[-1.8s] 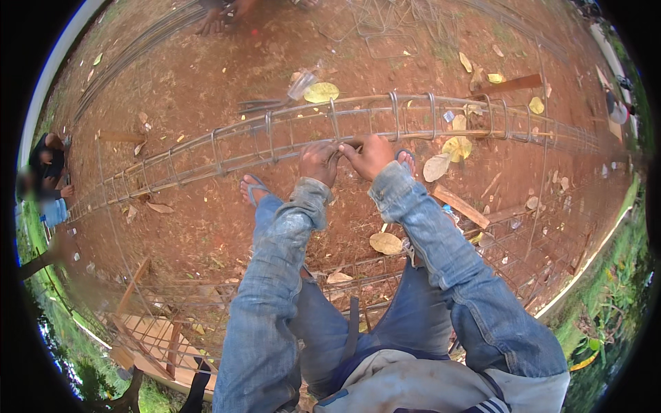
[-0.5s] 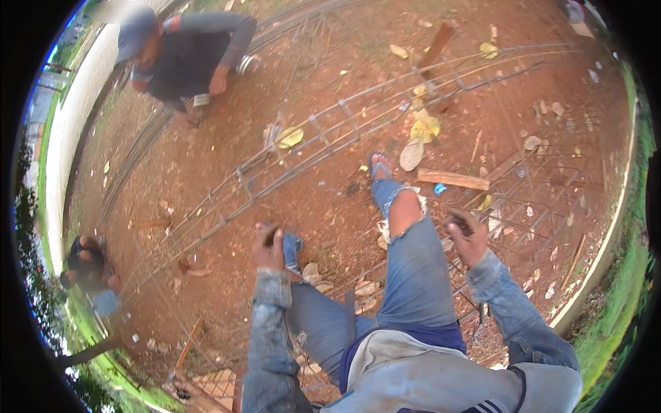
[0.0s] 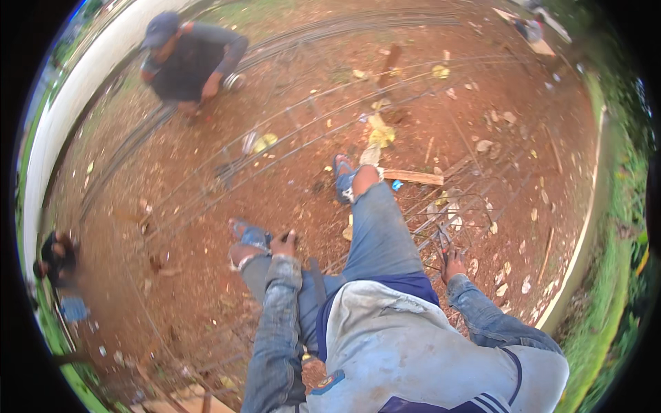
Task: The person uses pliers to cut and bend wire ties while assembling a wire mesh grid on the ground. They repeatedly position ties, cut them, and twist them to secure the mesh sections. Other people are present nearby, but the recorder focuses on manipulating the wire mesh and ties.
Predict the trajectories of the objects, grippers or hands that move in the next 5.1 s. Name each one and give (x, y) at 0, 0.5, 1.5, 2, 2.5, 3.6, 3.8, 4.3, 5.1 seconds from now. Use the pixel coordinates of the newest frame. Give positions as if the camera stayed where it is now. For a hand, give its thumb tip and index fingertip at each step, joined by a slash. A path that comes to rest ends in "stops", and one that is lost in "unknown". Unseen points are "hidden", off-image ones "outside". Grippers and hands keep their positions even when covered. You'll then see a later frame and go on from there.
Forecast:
long steel pliers with dark and orange handles: (446, 249) (456, 222) (286, 135) (280, 134) (286, 140) (303, 170) (298, 180) (295, 182) (301, 173)
left hand: (293, 233)/(293, 233) (306, 218)/(306, 218) (264, 192)/(269, 195) (259, 187)/(265, 188) (262, 185)/(268, 186) (269, 196)/(275, 199) (274, 202)/(278, 205) (293, 167)/(300, 169) (284, 155)/(292, 157)
right hand: (442, 267)/(453, 245) (453, 238)/(455, 214) (298, 140)/(297, 122) (294, 129)/(286, 115) (292, 148)/(286, 131) (314, 177)/(310, 173) (306, 191)/(297, 190) (301, 189)/(306, 196) (309, 183)/(309, 188)

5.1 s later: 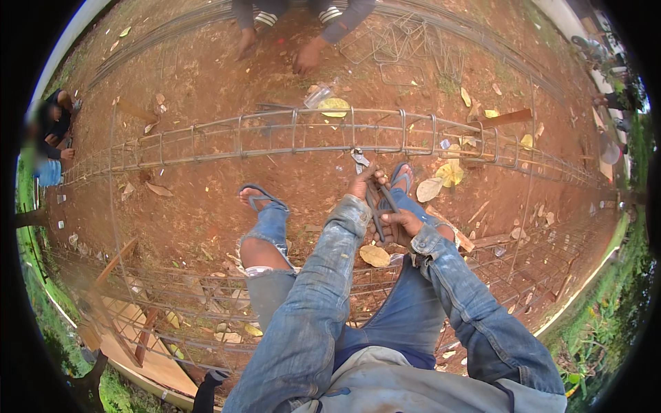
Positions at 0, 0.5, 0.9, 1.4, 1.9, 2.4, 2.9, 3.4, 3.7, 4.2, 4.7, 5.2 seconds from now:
long steel pliers with dark and orange handles: (373, 191) (382, 176) (379, 177) (366, 191) (364, 186) (351, 194) (348, 195) (363, 241) (427, 296) (476, 315) (486, 318) (486, 318)
left hand: (368, 161)/(376, 169) (386, 157)/(386, 166) (385, 160)/(381, 165) (375, 175)/(377, 183) (386, 208)/(375, 202) (349, 155)/(356, 159) (346, 162)/(342, 171) (350, 207)/(346, 207) (299, 210)/(290, 206) (297, 295)/(297, 297) (382, 326)/(373, 319) (357, 335)/(351, 332)
right hand: (384, 219)/(375, 217) (399, 206)/(407, 186) (404, 203)/(405, 187) (381, 211)/(367, 222) (361, 224)/(377, 208) (363, 212)/(344, 220) (349, 222)/(346, 218) (364, 275)/(366, 257) (425, 332)/(422, 313) (464, 333)/(482, 327) (440, 323)/(440, 309) (389, 327)/(386, 320)

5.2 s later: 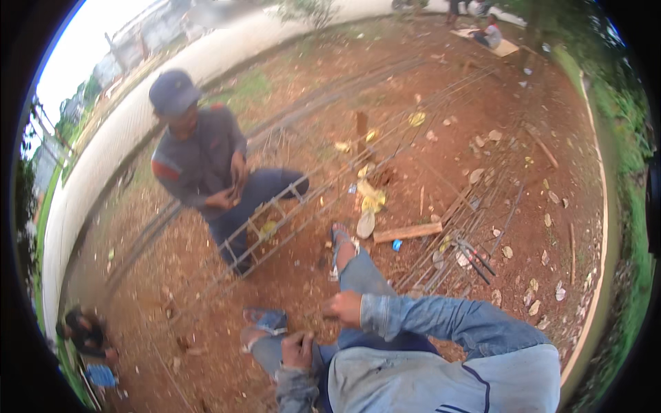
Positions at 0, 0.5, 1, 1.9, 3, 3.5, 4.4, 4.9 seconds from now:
left hand: (311, 334)/(310, 337) (293, 305)/(289, 298) (275, 237)/(271, 238) (279, 220)/(281, 226) (281, 223)/(281, 229) (287, 232)/(287, 228) (286, 224)/(283, 231) (284, 225)/(283, 225)
right hand: (334, 318)/(328, 314) (320, 282)/(319, 279) (349, 241)/(350, 240) (314, 235)/(315, 232) (291, 237)/(291, 234) (297, 242)/(295, 240) (296, 234)/(296, 232) (295, 233)/(294, 231)

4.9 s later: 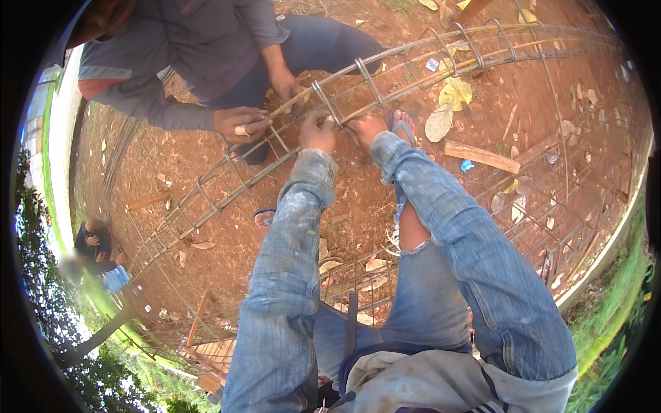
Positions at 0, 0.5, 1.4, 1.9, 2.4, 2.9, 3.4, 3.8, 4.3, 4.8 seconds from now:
long steel pliers with dark and orange handles: (547, 267) (547, 267) (547, 267) (547, 267) (547, 267) (559, 230) (542, 250) (526, 244) (370, 156) (366, 150)
left hand: (331, 119)/(330, 117) (346, 150)/(336, 127) (369, 164)/(363, 146) (341, 133)/(334, 131) (368, 149)/(385, 140) (309, 239)/(314, 226) (319, 274)/(322, 256) (346, 253)/(348, 239) (369, 151)/(370, 151) (373, 145)/(373, 147)
right hand: (347, 132)/(345, 126) (353, 136)/(350, 131) (332, 141)/(338, 141) (348, 130)/(349, 130) (329, 156)/(337, 150) (550, 231)/(555, 222) (532, 262)/(545, 251) (513, 252)/(520, 225) (382, 169)/(381, 152) (380, 175)/(378, 150)

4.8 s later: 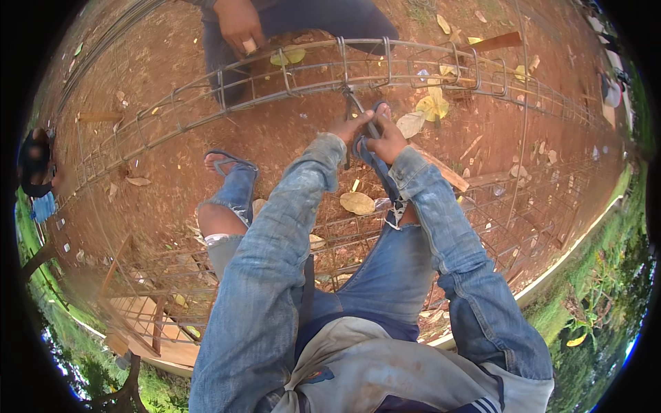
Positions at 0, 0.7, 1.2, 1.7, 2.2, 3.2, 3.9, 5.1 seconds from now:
long steel pliers with dark and orange handles: (364, 116) (353, 127) (357, 123) (376, 110) (356, 127) (355, 128) (352, 131) (352, 146)
left hand: (370, 114)/(363, 119) (363, 123)/(355, 127) (367, 115)/(366, 124) (384, 122)/(377, 116) (366, 112)/(364, 123) (365, 123)/(362, 128) (357, 123)/(361, 127) (348, 116)/(357, 122)
right hand: (366, 143)/(368, 122) (351, 158)/(358, 143) (357, 164)/(370, 152) (398, 135)/(397, 115) (356, 173)/(362, 159) (345, 175)/(341, 168) (347, 170)/(337, 162) (371, 158)/(342, 160)

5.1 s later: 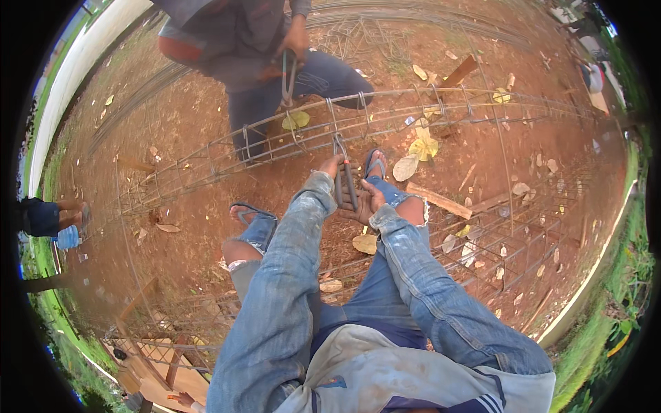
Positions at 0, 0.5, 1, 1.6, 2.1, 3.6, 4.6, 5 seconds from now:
long steel pliers with dark and orange handles: (344, 173) (336, 172) (326, 204) (313, 236) (313, 251) (504, 259) hidden hidden
left hand: (342, 156)/(350, 161) (334, 167)/(346, 173) (324, 194)/(330, 198) (324, 220)/(317, 219) (310, 230)/(313, 229) (313, 243)/(313, 245) (242, 243)/(240, 251) (238, 246)/(235, 249)
right hand: (361, 182)/(339, 189) (333, 204)/(339, 201) (336, 233)/(337, 213) (339, 256)/(328, 234) (341, 263)/(333, 239) (501, 278)/(508, 262) (216, 368)/(225, 349) (173, 316)/(184, 292)

